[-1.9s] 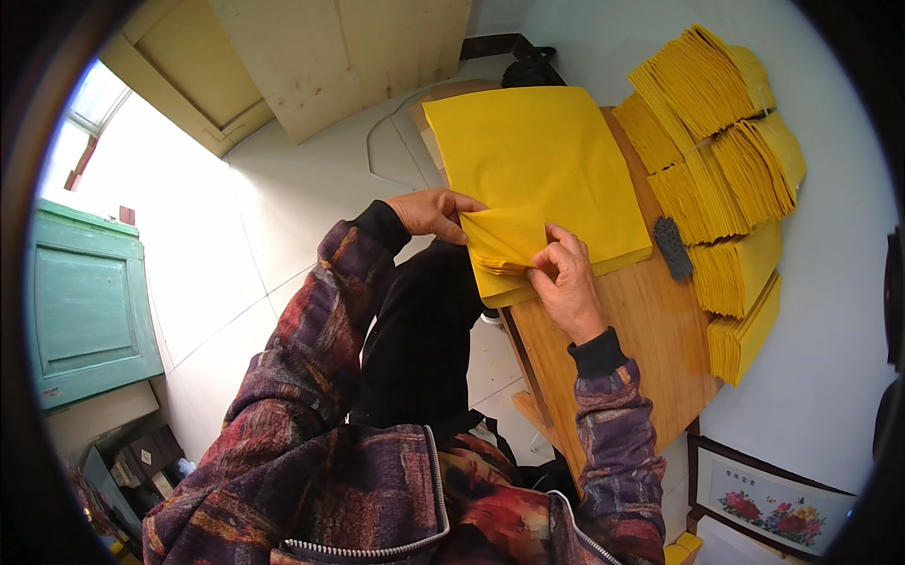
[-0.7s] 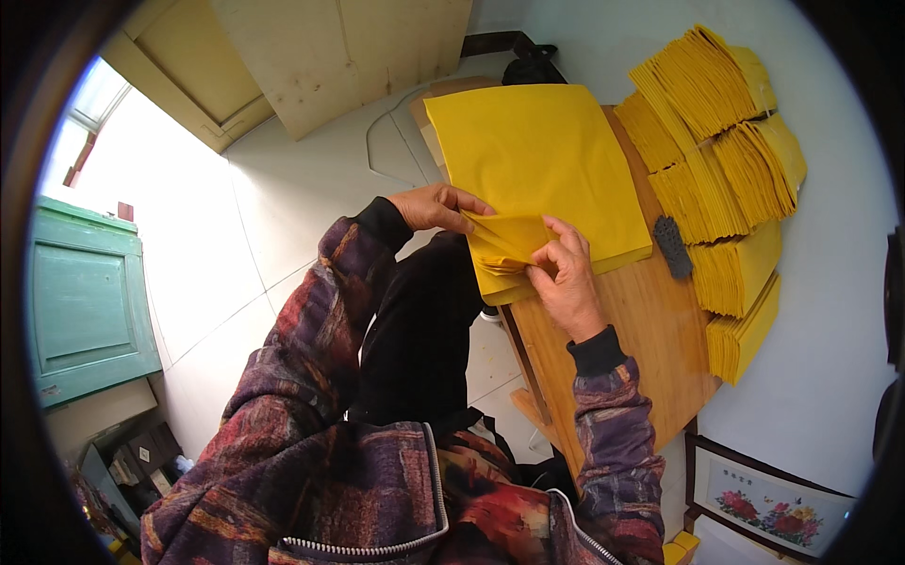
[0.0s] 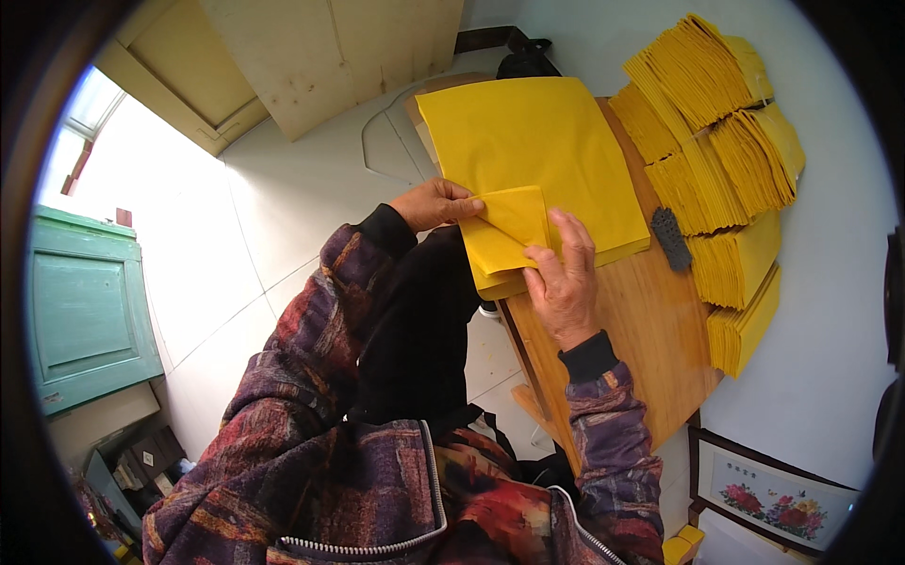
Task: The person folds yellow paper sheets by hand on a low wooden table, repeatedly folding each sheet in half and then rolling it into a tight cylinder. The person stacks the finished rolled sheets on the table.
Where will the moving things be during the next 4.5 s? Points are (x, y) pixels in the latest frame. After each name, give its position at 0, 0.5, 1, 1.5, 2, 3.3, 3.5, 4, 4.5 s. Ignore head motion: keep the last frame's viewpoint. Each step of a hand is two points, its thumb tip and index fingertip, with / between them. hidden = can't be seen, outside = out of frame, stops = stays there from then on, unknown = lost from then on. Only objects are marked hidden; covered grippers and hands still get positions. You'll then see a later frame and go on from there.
left hand: (484, 204)/(487, 215) (480, 208)/(487, 215) (480, 206)/(484, 215) (476, 220)/(488, 213) (464, 236)/(492, 215) (482, 203)/(485, 217) (479, 209)/(487, 216) (482, 212)/(487, 215) (483, 205)/(482, 217)

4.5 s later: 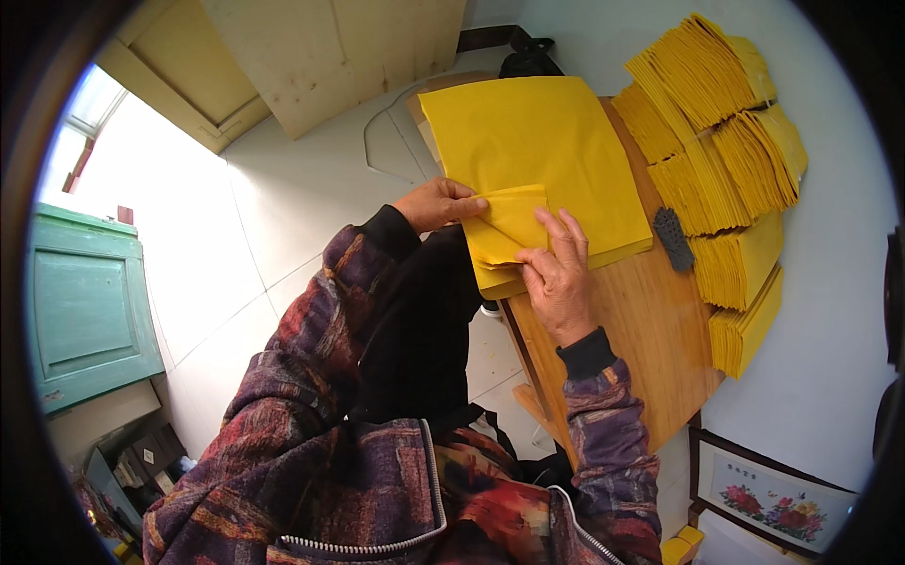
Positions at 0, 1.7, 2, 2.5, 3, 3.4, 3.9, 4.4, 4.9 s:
right hand: (529, 264)/(527, 257) (660, 247)/(673, 241) (672, 255)/(672, 252) (522, 289)/(523, 273) (528, 267)/(534, 264) (529, 261)/(540, 260) (532, 265)/(543, 231) (530, 261)/(536, 258) (527, 264)/(535, 249)

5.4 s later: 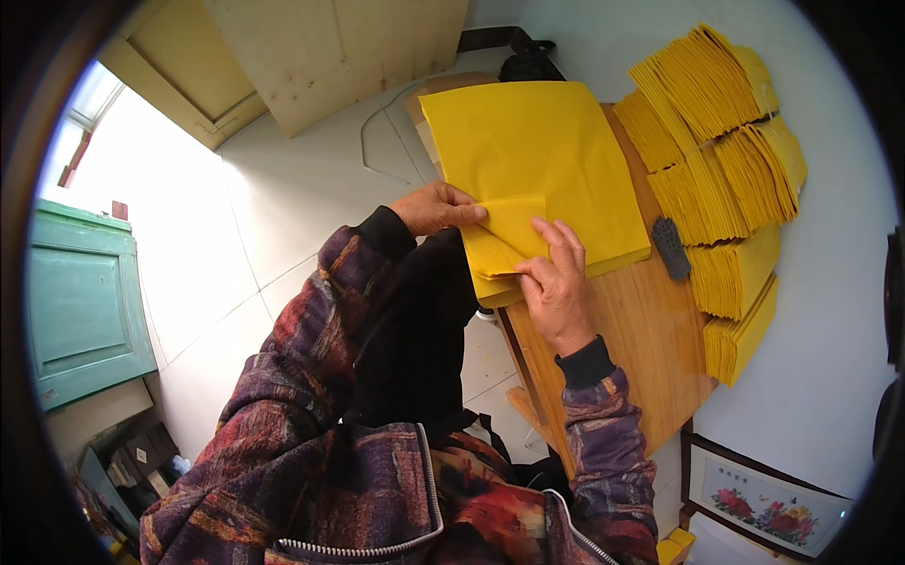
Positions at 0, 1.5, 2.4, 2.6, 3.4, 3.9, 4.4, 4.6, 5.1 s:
left hand: (483, 214)/(484, 223) (471, 233)/(490, 224) (485, 212)/(485, 223) (486, 210)/(485, 224) (465, 238)/(491, 224) (487, 210)/(487, 222) (485, 213)/(484, 226) (473, 212)/(468, 227) (471, 210)/(466, 224)
right hand: (524, 273)/(525, 271) (522, 267)/(535, 264) (522, 270)/(522, 260) (519, 270)/(521, 265) (520, 266)/(532, 260) (523, 276)/(523, 259) (518, 272)/(523, 268) (536, 275)/(546, 262) (652, 263)/(665, 253)

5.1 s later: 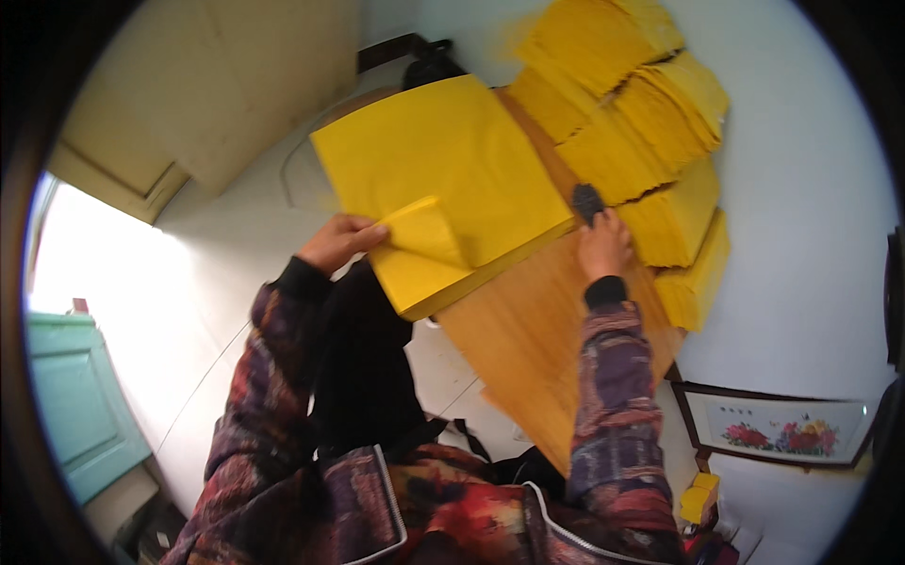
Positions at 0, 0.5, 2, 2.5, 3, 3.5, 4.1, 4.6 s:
left hand: (383, 229)/(384, 244) (395, 225)/(400, 236) stops
right hand: (585, 231)/(596, 219) (443, 288)/(435, 274) (453, 276)/(440, 267) (443, 274)/(451, 270) (449, 272)/(444, 246) (443, 281)/(440, 276) (439, 276)/(452, 272) (439, 260)/(459, 267)

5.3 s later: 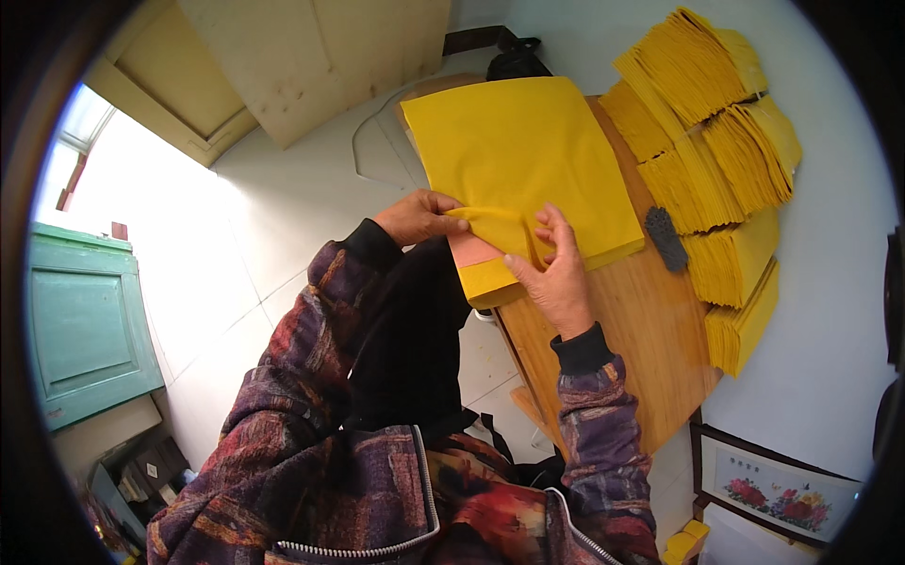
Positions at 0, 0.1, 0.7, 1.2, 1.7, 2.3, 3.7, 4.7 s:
bunch of yellow paper sheets: (519, 171) (520, 169) (539, 164) (612, 335) (622, 383) (619, 378) (616, 380) (612, 374)
left hand: (466, 226)/(472, 225) (465, 226)/(474, 224) (456, 225)/(447, 160) (435, 204)/(411, 145) (515, 373)/(559, 346) (523, 372)/(559, 368) (540, 408)/(565, 389) (540, 418)/(550, 393)
right hand: (512, 250)/(540, 215) (512, 255)/(535, 217) (524, 233)/(535, 227) (609, 429)/(611, 423) (603, 463)/(608, 460) (584, 453)/(600, 446) (585, 451)/(586, 446) (559, 429)/(575, 419)

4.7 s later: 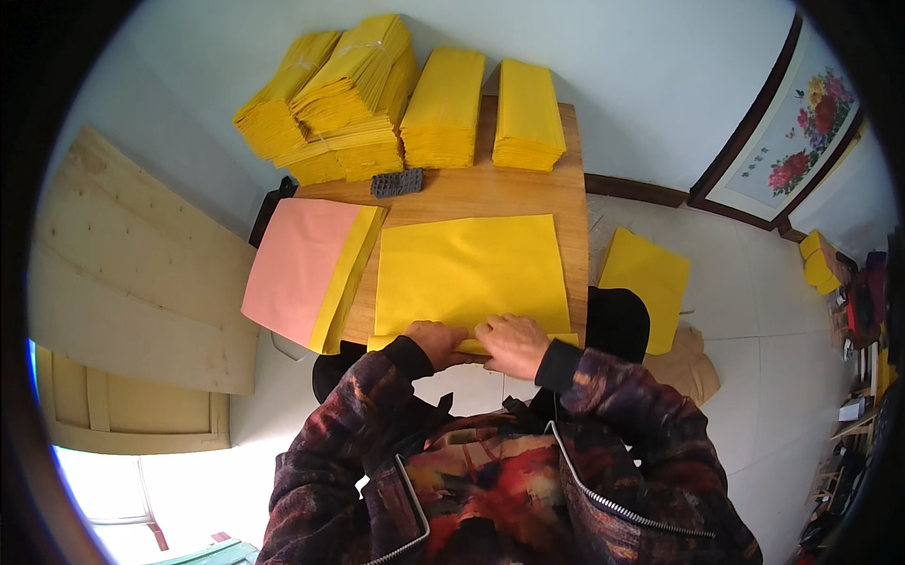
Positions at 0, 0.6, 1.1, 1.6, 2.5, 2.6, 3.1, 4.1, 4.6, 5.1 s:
bunch of yellow paper sheets: (472, 282) (476, 285) (473, 285) (469, 294) (472, 305) (469, 310) (472, 323) (455, 333) (454, 327) (450, 325)
left hand: (470, 364)/(464, 342) (458, 358)/(451, 341) (461, 354)/(457, 335) (459, 354)/(457, 335) (458, 351)/(456, 334) (459, 355)/(458, 339) (457, 357)/(456, 336) (444, 340)/(451, 323) (436, 343)/(437, 323) (431, 332)/(434, 318)
right hand: (485, 356)/(488, 337) (489, 351)/(495, 333) (498, 347)/(501, 327) (495, 355)/(501, 328) (514, 341)/(513, 322) (515, 338)/(515, 318) (515, 336)/(518, 314) (507, 367)/(503, 341) (509, 367)/(509, 342) (503, 376)/(495, 347)

